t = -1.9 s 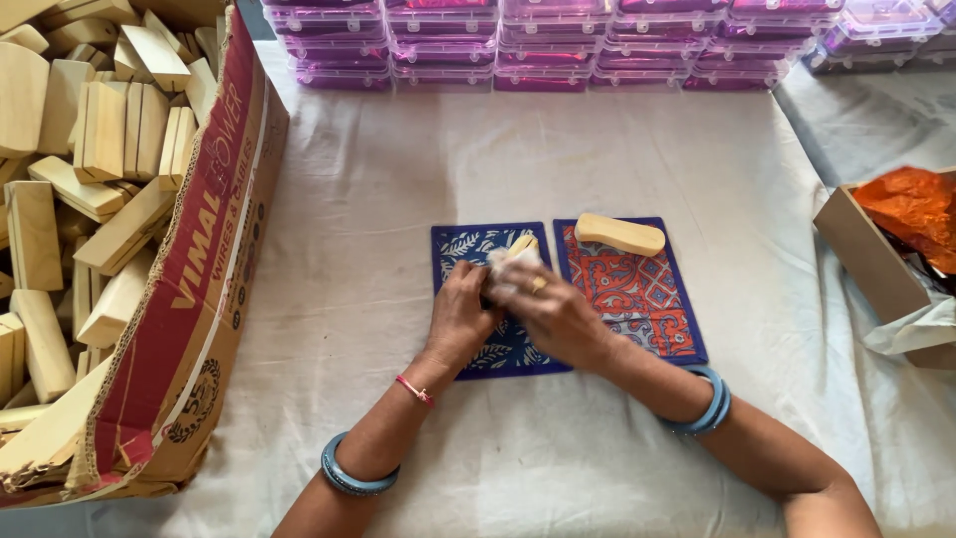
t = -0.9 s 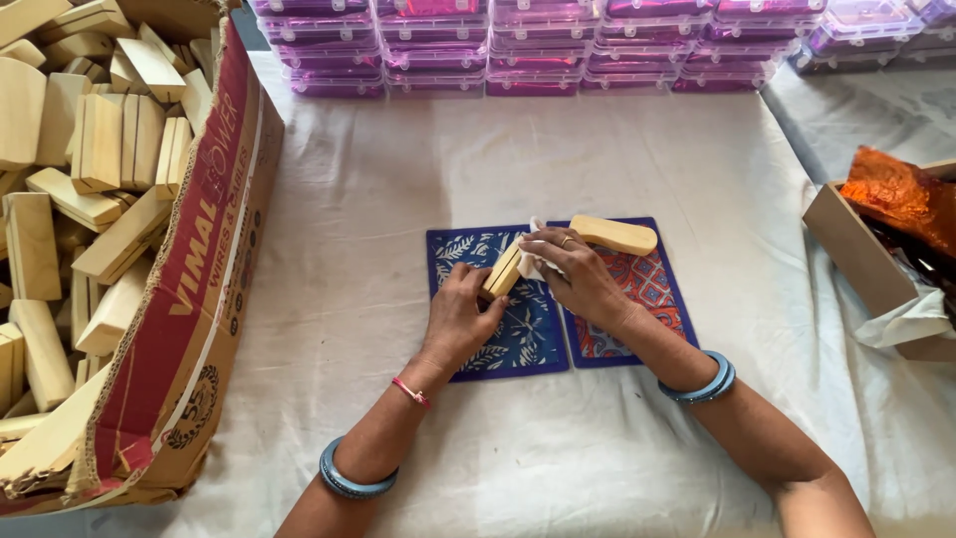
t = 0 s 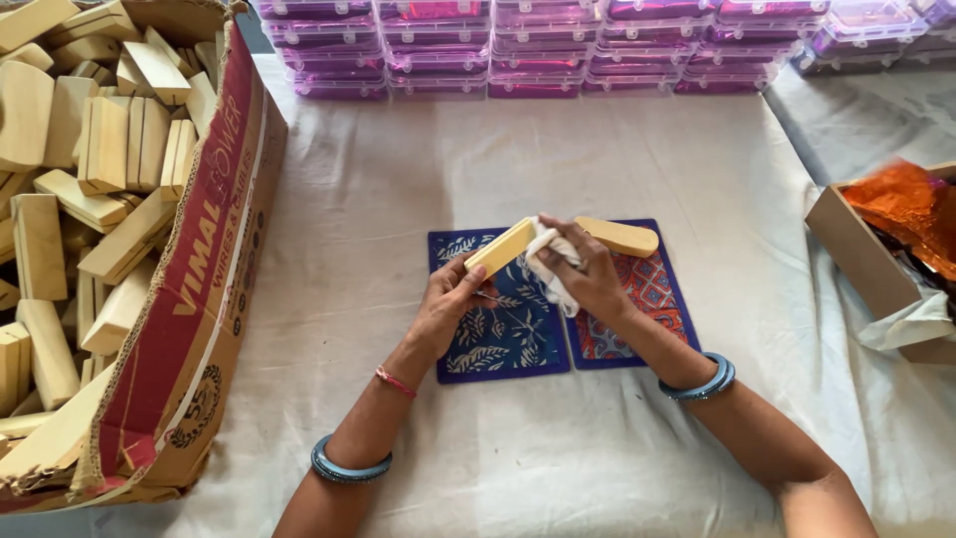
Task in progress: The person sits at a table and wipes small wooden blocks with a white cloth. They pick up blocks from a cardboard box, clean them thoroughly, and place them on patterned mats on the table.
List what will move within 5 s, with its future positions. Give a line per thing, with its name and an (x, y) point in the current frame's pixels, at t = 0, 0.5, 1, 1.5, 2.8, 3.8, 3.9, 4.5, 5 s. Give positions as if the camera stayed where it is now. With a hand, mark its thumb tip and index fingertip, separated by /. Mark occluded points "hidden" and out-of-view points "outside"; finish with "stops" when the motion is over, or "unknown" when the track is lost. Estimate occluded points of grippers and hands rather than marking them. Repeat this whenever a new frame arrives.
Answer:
grooved wooden block: (500, 248) (509, 251) (482, 261) (480, 263) (507, 285) (512, 295) (499, 297) (495, 299) (492, 300)
white cloth: (551, 266) (556, 277) (518, 303) (517, 298) (536, 264) (545, 267) (538, 276) (479, 306) (515, 295)
left hand: (483, 267)/(491, 252) (473, 256)/(480, 243) (475, 256)/(490, 249) (473, 256)/(483, 255) (493, 268)/(515, 263) (505, 318)/(490, 274) (493, 324)/(482, 285) (477, 320)/(472, 295) (485, 323)/(479, 294)
right hand: (541, 254)/(537, 223) (550, 250)/(550, 231) (506, 305)/(508, 278) (510, 303)/(515, 274) (536, 266)/(540, 242) (553, 250)/(557, 229) (542, 264)/(544, 242) (491, 319)/(471, 299) (516, 303)/(505, 284)

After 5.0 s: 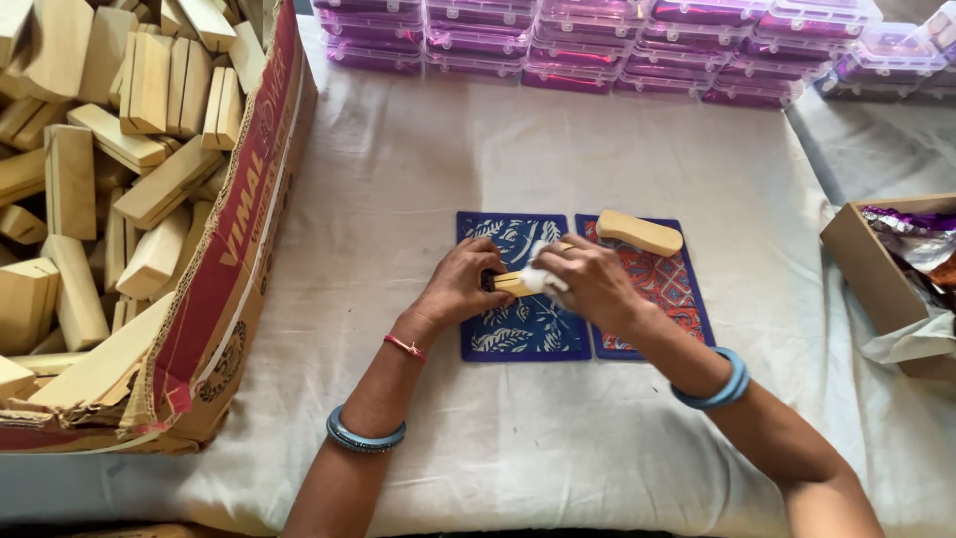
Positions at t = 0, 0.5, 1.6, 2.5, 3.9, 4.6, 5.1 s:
grooved wooden block: (517, 282) (527, 274) (513, 275) (539, 271) (554, 271) (540, 264) (537, 268)
white cloth: (542, 278) (567, 274) (531, 290) (610, 262) (545, 311) (570, 280) (561, 282)
left hand: (508, 305)/(504, 276) (513, 289)/(510, 265) (517, 286)/(523, 229) (532, 284)/(529, 240) (540, 307)/(543, 237) (526, 255)/(535, 257) (513, 249)/(531, 268)
right hand: (542, 286)/(534, 267) (564, 290)/(561, 256) (553, 291)/(525, 272) (603, 273)/(602, 250) (560, 310)/(537, 288) (577, 292)/(564, 265) (567, 294)/(550, 269)

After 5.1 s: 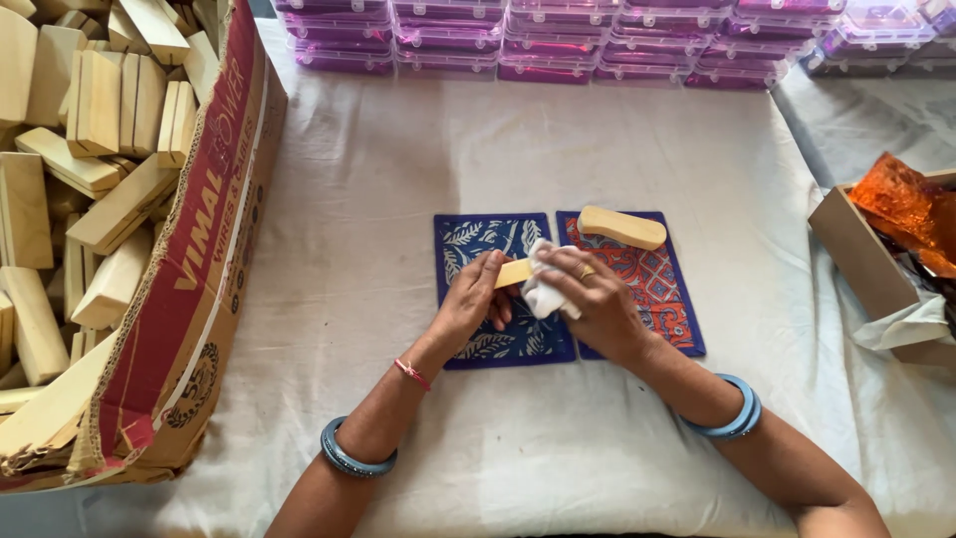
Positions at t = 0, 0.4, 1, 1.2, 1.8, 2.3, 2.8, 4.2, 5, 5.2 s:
grooved wooden block: (521, 271) (525, 269) (512, 260) (520, 262) (534, 276) (539, 272) (515, 251) (528, 263) (519, 257) (524, 263)
white cloth: (545, 285) (564, 280) (548, 294) (562, 292) (553, 289) (556, 312) (533, 295) (591, 262) (555, 261) (580, 255)
left hand: (496, 253)/(516, 270) (526, 274)/(537, 274) (507, 256)/(519, 270) (527, 272)/(515, 270) (527, 302)/(533, 252) (524, 296)/(535, 243) (517, 286)/(519, 230) (523, 289)/(498, 277) (516, 282)/(503, 254) (518, 287)/(503, 258)
right hand: (552, 297)/(533, 273) (562, 290)/(557, 255) (570, 304)/(529, 278) (575, 302)/(545, 273) (555, 304)/(546, 270) (544, 326)/(539, 308) (549, 311)/(527, 273) (588, 254)/(593, 230) (564, 279)/(546, 243) (580, 263)/(575, 226)

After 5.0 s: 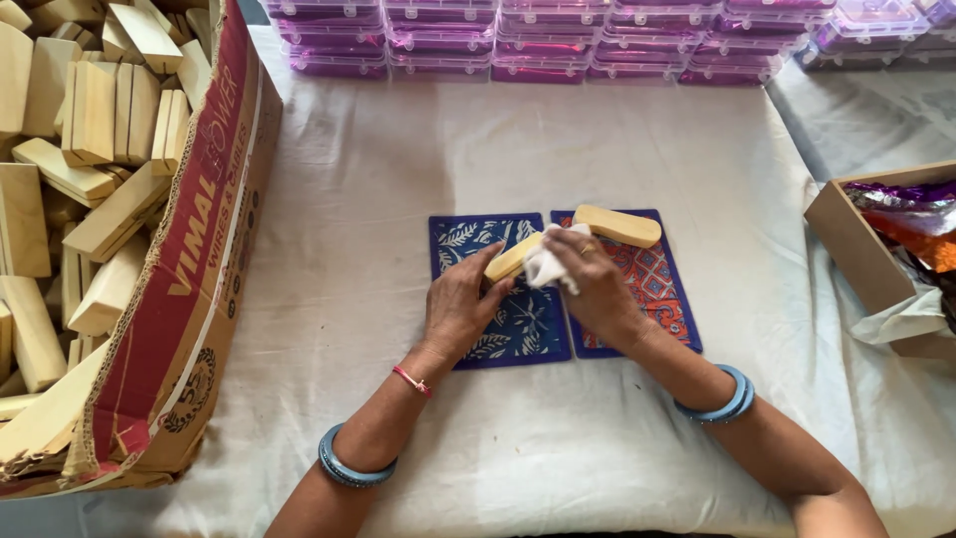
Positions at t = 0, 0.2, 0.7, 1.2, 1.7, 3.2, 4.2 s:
grooved wooden block: (515, 257) (521, 264) (525, 257) (521, 259) (514, 265) (518, 256) (542, 274)
white cloth: (551, 262) (576, 254) (521, 297) (515, 289) (538, 267) (551, 261) (590, 264)
left hand: (513, 283)/(500, 254) (514, 288)/(500, 258) (491, 291)/(499, 268) (495, 296)/(498, 268) (500, 296)/(498, 263) (506, 291)/(496, 250) (519, 283)/(528, 271)
right hand: (561, 279)/(543, 243) (577, 263)/(571, 226) (538, 308)/(504, 278) (537, 302)/(511, 268) (550, 285)/(527, 252) (559, 275)/(546, 235) (576, 253)/(580, 231)

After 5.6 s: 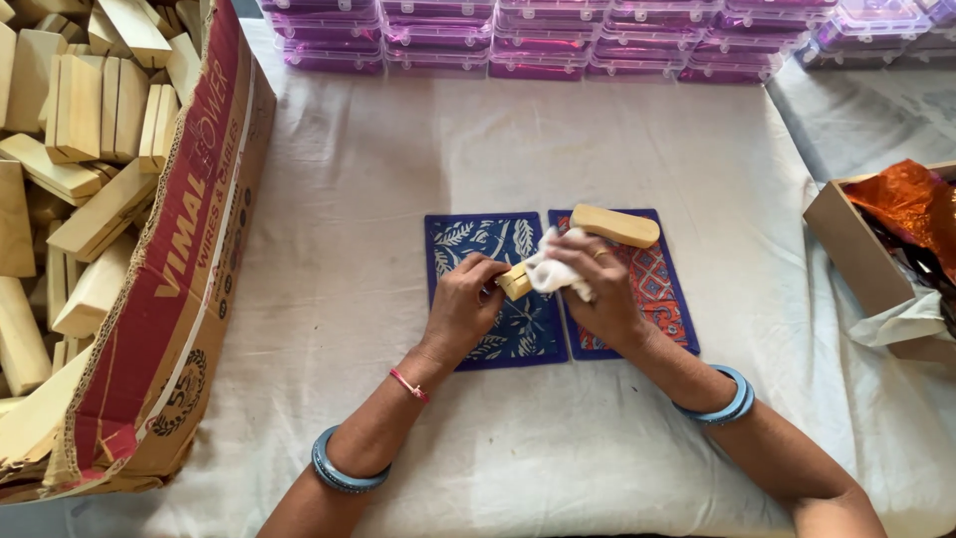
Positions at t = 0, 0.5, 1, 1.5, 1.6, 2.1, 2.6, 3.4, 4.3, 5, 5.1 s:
grooved wooden block: (523, 278) (513, 283) (517, 280) (521, 276) (521, 273) (520, 271) (521, 269) (527, 270) (515, 276) (516, 264) (509, 263)
white cloth: (557, 269) (541, 275) (522, 294) (559, 262) (558, 262) (565, 262) (531, 283) (558, 272) (546, 262) (563, 269) (560, 274)
left hand: (502, 284)/(508, 266) (502, 290)/(510, 265) (508, 296)/(511, 267) (497, 297)/(512, 260) (506, 300)/(513, 258) (513, 293)/(511, 256) (501, 296)/(511, 253) (506, 295)/(516, 253) (510, 293)/(499, 225) stops
right hand: (562, 276)/(552, 249) (551, 296)/(527, 263) (542, 314)/(514, 275) (569, 275)/(554, 241) (564, 277)/(554, 241) (566, 273)/(555, 241) (535, 313)/(515, 286) (557, 290)/(543, 267) (534, 289)/(532, 255) (564, 276)/(553, 244) (564, 285)/(551, 256)

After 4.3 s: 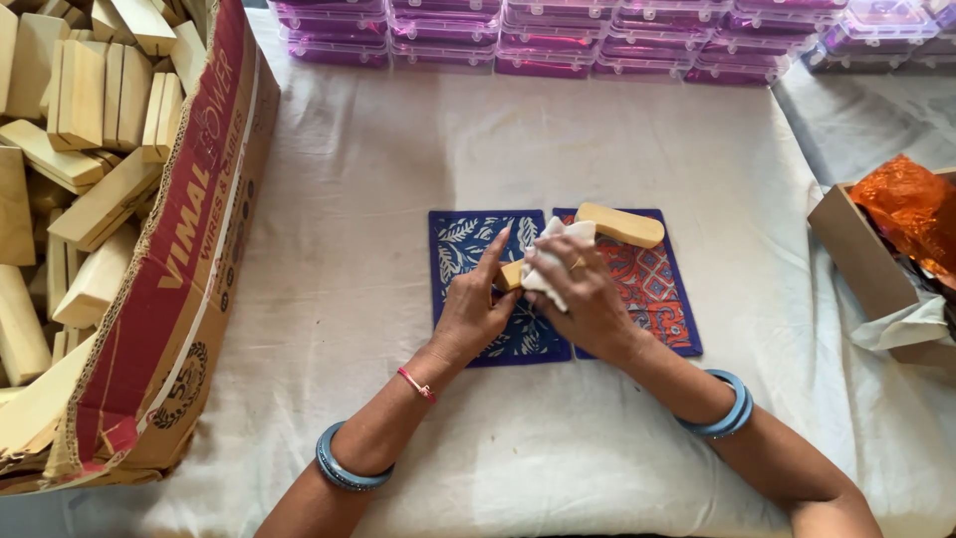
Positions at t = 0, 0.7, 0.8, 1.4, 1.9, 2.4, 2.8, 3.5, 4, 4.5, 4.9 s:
white cloth: (550, 260) (566, 267) (563, 273) (537, 282) (570, 281) (544, 290) (579, 274) (565, 304) (565, 305) (582, 268) (557, 268)
left hand: (513, 291)/(504, 222) (515, 276)/(499, 219) (515, 275)/(498, 220) (521, 298)/(531, 261) (530, 291)/(533, 260) (524, 299)/(534, 263) (504, 263)/(494, 241) (493, 255)/(507, 260) (495, 256)/(504, 251) (510, 271)/(495, 256) (507, 293)/(498, 265)
right hand: (537, 287)/(536, 252) (567, 274)/(557, 243) (567, 284)/(555, 254) (541, 304)/(520, 277) (566, 264)/(566, 248) (552, 301)/(531, 276) (572, 254)/(571, 237) (559, 282)/(560, 274) (560, 289)/(559, 275) (582, 244)/(591, 233) (557, 275)/(552, 253)

